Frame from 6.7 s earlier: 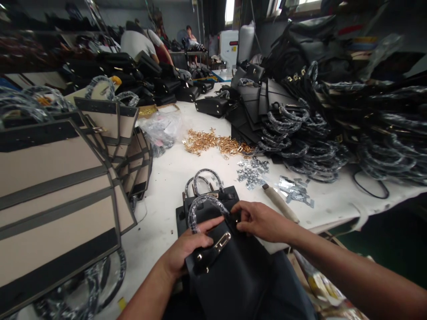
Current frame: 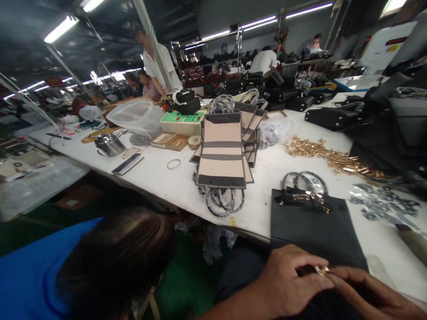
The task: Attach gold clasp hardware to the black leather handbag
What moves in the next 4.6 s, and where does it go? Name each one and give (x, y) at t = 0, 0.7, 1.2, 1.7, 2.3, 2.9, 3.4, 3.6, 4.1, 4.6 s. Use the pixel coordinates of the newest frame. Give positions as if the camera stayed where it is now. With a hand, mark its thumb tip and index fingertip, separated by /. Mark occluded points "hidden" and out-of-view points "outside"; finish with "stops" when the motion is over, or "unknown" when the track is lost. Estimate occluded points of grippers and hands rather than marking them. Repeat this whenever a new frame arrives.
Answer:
black leather handbag: (310, 227) (310, 227) (310, 227) (310, 227) (310, 227) (301, 219) (310, 222) (312, 223) (316, 223) (315, 222)
gold clasp piece: (322, 270) (329, 272) (345, 276) (344, 271) (342, 251) (330, 212) (324, 192) (321, 190) (327, 188) (329, 186)
left hand: (340, 287)/(328, 264) (349, 289)/(332, 266) (362, 287)/(351, 267) (351, 279)/(347, 268) (345, 256)/(331, 247) (285, 199)/(272, 181) (289, 179)/(276, 173) (289, 177)/(286, 177) (298, 174)/(308, 183) (303, 178)/(308, 182)

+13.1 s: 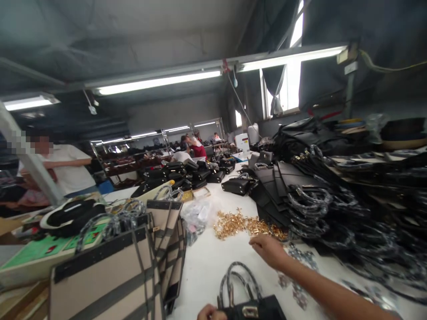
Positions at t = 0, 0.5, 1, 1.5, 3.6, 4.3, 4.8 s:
small gold clasp fitting: (251, 244) outside outside outside hidden hidden hidden
small gold clasp fitting: hidden hidden hidden hidden hidden (269, 278) outside
right hand: (255, 244)/(251, 247) outside outside outside (251, 243)/(252, 238) (274, 285)/(270, 283) outside

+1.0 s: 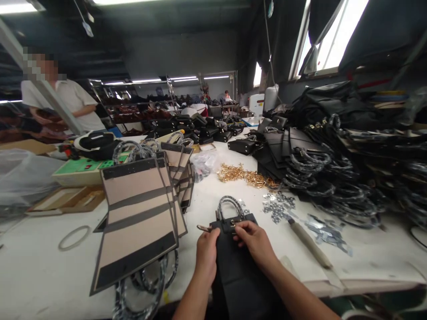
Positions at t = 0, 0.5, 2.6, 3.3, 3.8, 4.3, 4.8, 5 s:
black leather handbag: (239, 265) (237, 267) (238, 236) (246, 262) (246, 270) (246, 272) (248, 267) (248, 267)
small gold clasp fitting: (234, 229) (224, 230) hidden hidden hidden hidden hidden hidden
small gold clasp fitting: hidden hidden hidden (254, 204) (244, 239) (230, 217) (253, 224) (253, 223)
left hand: (220, 228)/(219, 233) (212, 227)/(215, 227) (217, 221)/(217, 227) (220, 224)/(221, 227) (221, 225)/(220, 231) (226, 225)/(223, 224) stops
right hand: (235, 226)/(236, 229) (223, 231)/(225, 235) (244, 185)/(246, 182) (256, 207)/(253, 206) (245, 240)/(241, 233) (233, 221)/(229, 221) (258, 225)/(254, 227) (257, 226)/(254, 227)

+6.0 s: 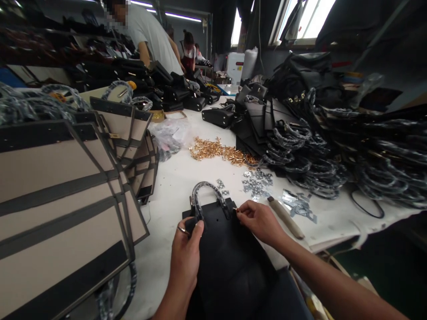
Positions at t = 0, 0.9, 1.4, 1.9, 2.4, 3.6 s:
black leather handbag: (227, 253) (231, 242) (235, 244) (233, 244) (231, 247) (228, 248)
small gold clasp fitting: (236, 210) (242, 205) (247, 206) (243, 209) (241, 210) (237, 211)
left hand: (202, 221)/(198, 221) (211, 184)/(223, 191) (211, 206)/(222, 200) (205, 210)/(220, 202) (207, 211)/(222, 203) (203, 209)/(221, 200)
right hand: (240, 215)/(238, 215) (245, 210)/(243, 210) (251, 212)/(250, 212) (246, 214)/(245, 215) (244, 215)/(243, 216) (240, 216)/(234, 212)

